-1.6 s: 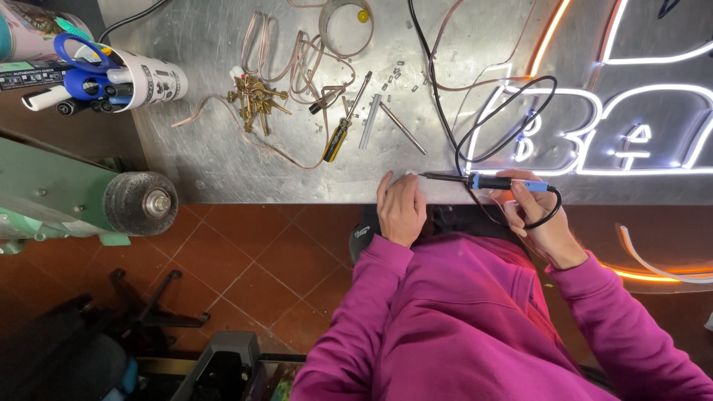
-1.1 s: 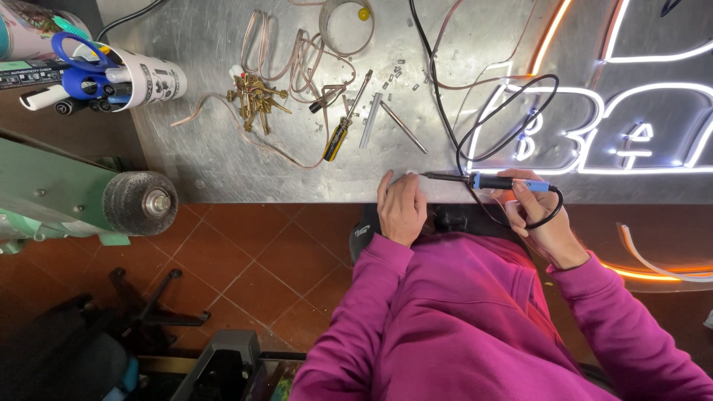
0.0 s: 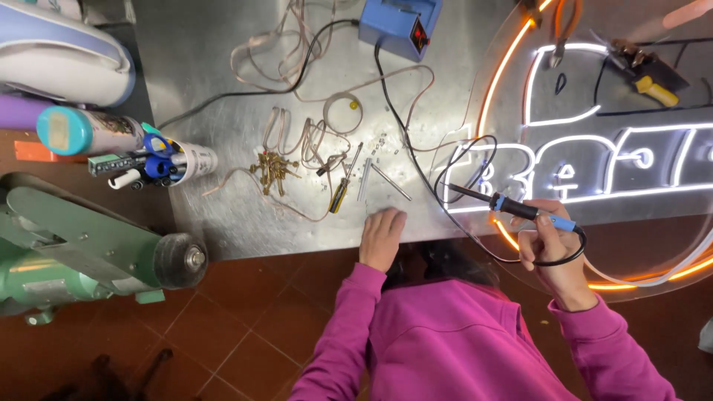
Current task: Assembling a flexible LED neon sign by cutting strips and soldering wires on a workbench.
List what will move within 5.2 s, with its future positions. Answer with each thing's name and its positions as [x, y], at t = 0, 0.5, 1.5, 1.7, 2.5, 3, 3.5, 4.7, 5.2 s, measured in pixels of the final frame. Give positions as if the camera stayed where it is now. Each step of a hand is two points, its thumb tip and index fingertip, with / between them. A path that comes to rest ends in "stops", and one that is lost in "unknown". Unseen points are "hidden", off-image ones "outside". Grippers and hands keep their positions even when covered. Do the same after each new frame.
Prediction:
blue and black soldering iron: [510, 206] [530, 6] outside stops
small white LED strip piece: hidden hidden hidden hidden [466, 180] [491, 172] [497, 168] [493, 168] [491, 171]
small glue bottle with yellow nozzle: [686, 13] [686, 13] [686, 13] [686, 13] [686, 13] [682, 23] [617, 99] [586, 105] [585, 104]
left hand: [400, 227]/[404, 214] [388, 230]/[388, 223] [364, 229]/[364, 221] [382, 223]/[382, 214] [476, 187]/[469, 172] [500, 178]/[498, 169] [507, 172]/[505, 166] [502, 174]/[497, 165] [500, 178]/[495, 169]
right hand: [542, 218]/[531, 202] [576, 2]/outside [464, 61]/[461, 45] [495, 128]/[504, 118] [532, 152]/[535, 147] [697, 19]/outside [631, 76]/[630, 59] [595, 92]/[594, 77] [597, 92]/[593, 77]

